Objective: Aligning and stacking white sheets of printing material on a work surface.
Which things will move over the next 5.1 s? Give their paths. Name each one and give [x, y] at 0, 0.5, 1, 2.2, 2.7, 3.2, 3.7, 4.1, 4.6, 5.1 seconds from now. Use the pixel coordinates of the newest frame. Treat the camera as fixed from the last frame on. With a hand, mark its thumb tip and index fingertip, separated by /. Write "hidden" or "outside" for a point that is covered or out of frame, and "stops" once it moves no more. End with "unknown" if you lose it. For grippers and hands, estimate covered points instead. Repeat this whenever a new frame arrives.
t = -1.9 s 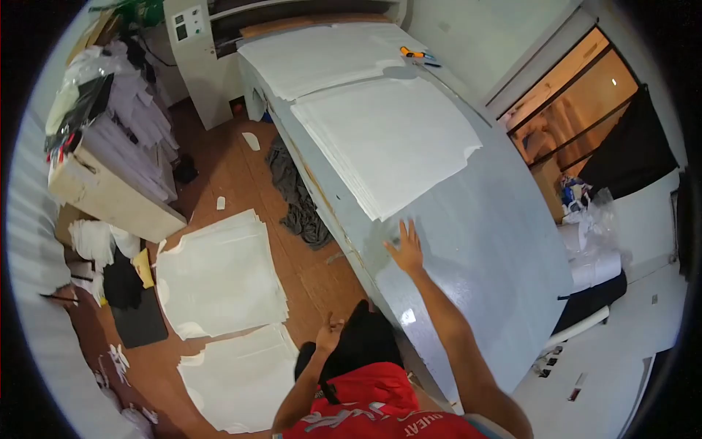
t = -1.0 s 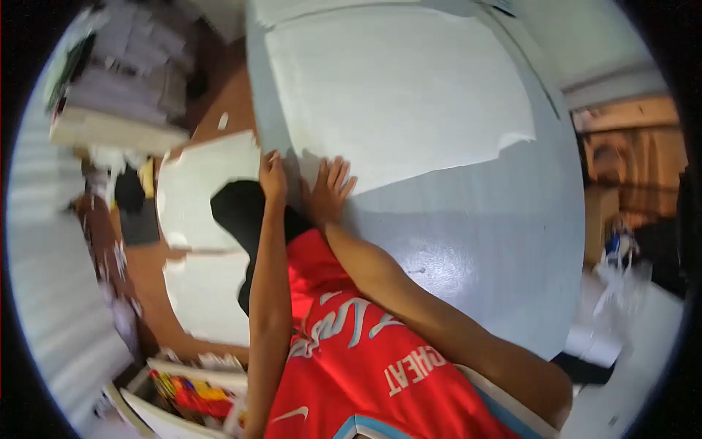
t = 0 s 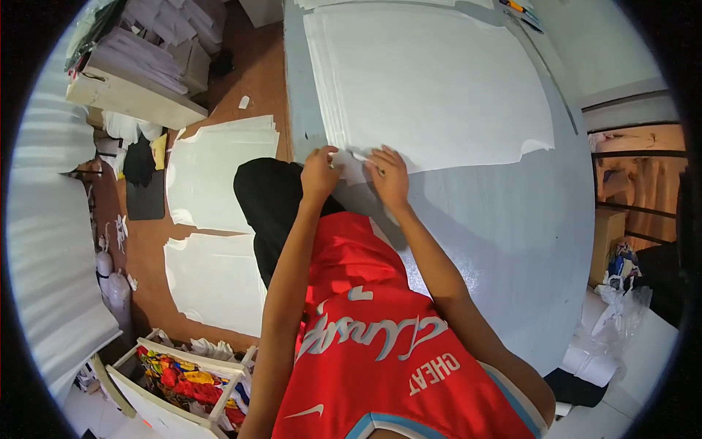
stack of white shirt-shaped sheets: [428, 88] [428, 84] [427, 76] [427, 79] [423, 73] [420, 73] [424, 72] stops
left hand: [340, 168]/[335, 152] [349, 163]/[351, 152] [344, 151]/[346, 147] [352, 154]/[345, 134] [350, 166]/[331, 160] [339, 160]/[333, 149] [346, 150]/[344, 146] [339, 153]/[331, 146] [348, 151]/[353, 142] [348, 152]/[352, 138]
right hand: [369, 164]/[369, 156] [373, 154]/[377, 150] [364, 169]/[365, 148] [380, 154]/[379, 139] [383, 157]/[379, 143] [370, 164]/[364, 139] [375, 161]/[359, 139] [375, 160]/[359, 146] [377, 161]/[366, 144] [376, 157]/[369, 144]

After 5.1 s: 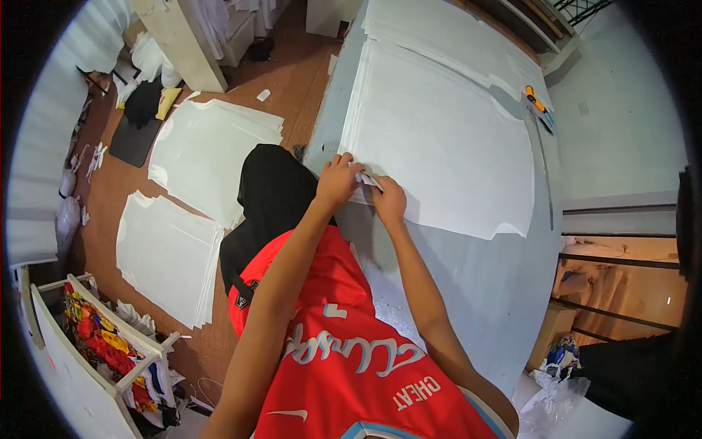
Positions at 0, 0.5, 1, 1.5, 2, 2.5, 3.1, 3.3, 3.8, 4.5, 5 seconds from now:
left hand: [353, 179]/[362, 168] [347, 179]/[352, 168] [347, 187]/[352, 170] [350, 185]/[351, 173] [349, 174]/[349, 171] [344, 160]/[332, 155] [341, 179]/[333, 175] [350, 176]/[347, 169] [348, 166]/[359, 158] [344, 154]/[348, 151] [344, 161]/[350, 153]
right hand: [374, 194]/[373, 180] [371, 199]/[368, 180] [389, 174]/[393, 168] [376, 193]/[376, 176] [373, 193]/[375, 174] [383, 188]/[386, 173] [380, 189]/[381, 177] [379, 193]/[384, 171] [351, 201]/[364, 186] [362, 180]/[373, 173] [368, 180]/[378, 169]

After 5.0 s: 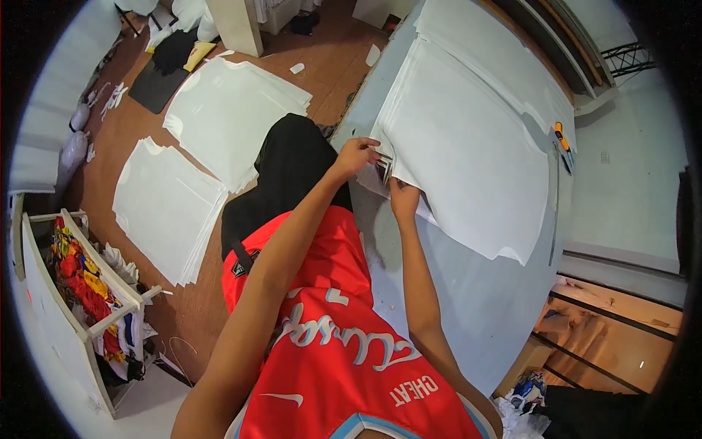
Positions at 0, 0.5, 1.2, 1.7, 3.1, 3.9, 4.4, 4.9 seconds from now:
left hand: [372, 151]/[378, 145] [374, 157]/[384, 146] [370, 160]/[387, 145] [364, 151]/[374, 129] [370, 123]/[380, 127] [374, 125]/[385, 132] [371, 125]/[374, 125] [370, 119]/[387, 132]
right hand: [390, 175]/[402, 167] [398, 172]/[405, 168] [379, 187]/[385, 181] [378, 176]/[390, 159] [386, 185]/[394, 172] [373, 182]/[382, 173] [391, 169]/[403, 159] [364, 195]/[367, 185]

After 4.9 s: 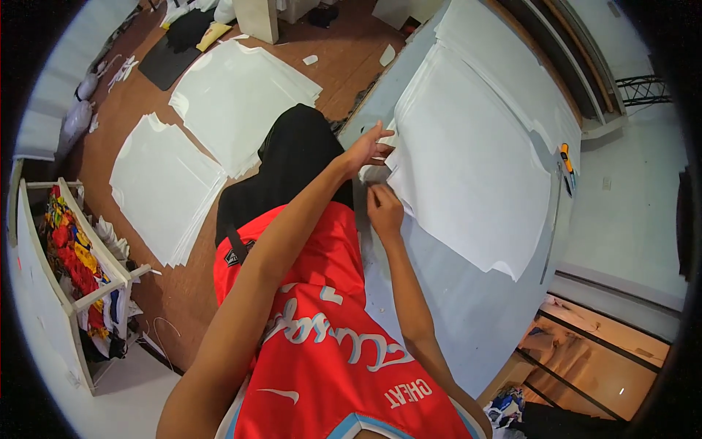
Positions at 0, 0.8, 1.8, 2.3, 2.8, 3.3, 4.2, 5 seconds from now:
left hand: [380, 119]/[394, 134] [384, 121]/[396, 131] [387, 129]/[396, 135] [388, 129]/[390, 131] [384, 124]/[391, 135] [386, 124]/[397, 133] [376, 119]/[394, 131] [369, 116]/[380, 124]
right hand: [365, 194]/[368, 185] [387, 180]/[403, 171] [369, 187]/[388, 176] [398, 175]/[409, 171] [364, 189]/[378, 177] [387, 174]/[402, 164] [373, 176]/[400, 166] [395, 175]/[408, 161]

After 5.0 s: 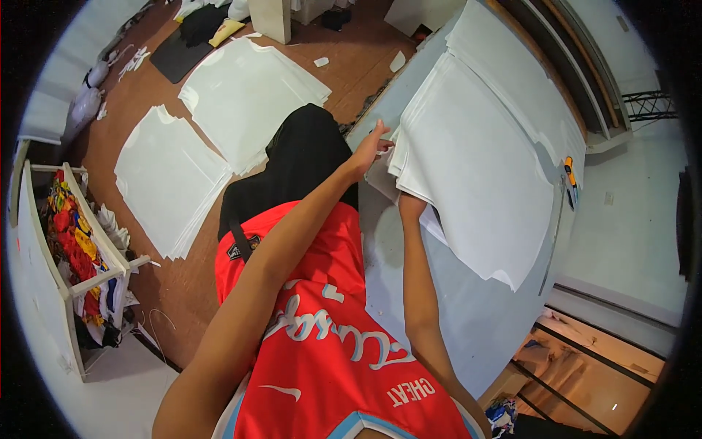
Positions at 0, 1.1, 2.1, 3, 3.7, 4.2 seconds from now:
left hand: [379, 119]/[389, 128] [392, 129]/[399, 143] [387, 125]/[397, 138] [386, 123]/[399, 136] [383, 123]/[395, 136] [387, 120]/[406, 135]
right hand: [402, 180]/[415, 167] [395, 184]/[403, 179] [411, 176]/[421, 171] [386, 181]/[396, 174] [397, 186]/[399, 176] [387, 177]/[406, 170]

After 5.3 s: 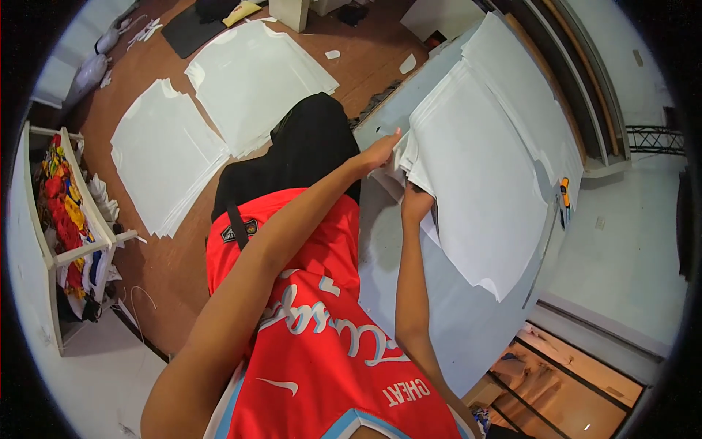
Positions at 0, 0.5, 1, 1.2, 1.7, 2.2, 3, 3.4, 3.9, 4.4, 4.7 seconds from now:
left hand: [398, 127]/[399, 148] [400, 120]/[409, 136] [389, 114]/[402, 128] [393, 114]/[405, 130] [398, 121]/[405, 139] [402, 121]/[411, 142] [401, 120]/[413, 134] [399, 124]/[409, 143] [400, 120]/[417, 141] [393, 118]/[400, 129] [401, 119]/[408, 136]
right hand: [407, 176]/[423, 171] [382, 195]/[393, 185] [405, 179]/[418, 173] [415, 180]/[425, 174] [418, 177]/[420, 171] [419, 178]/[419, 174] [409, 182]/[413, 179] [408, 184]/[420, 174] [393, 179]/[410, 173] [419, 170]/[433, 163] [385, 189]/[391, 182]

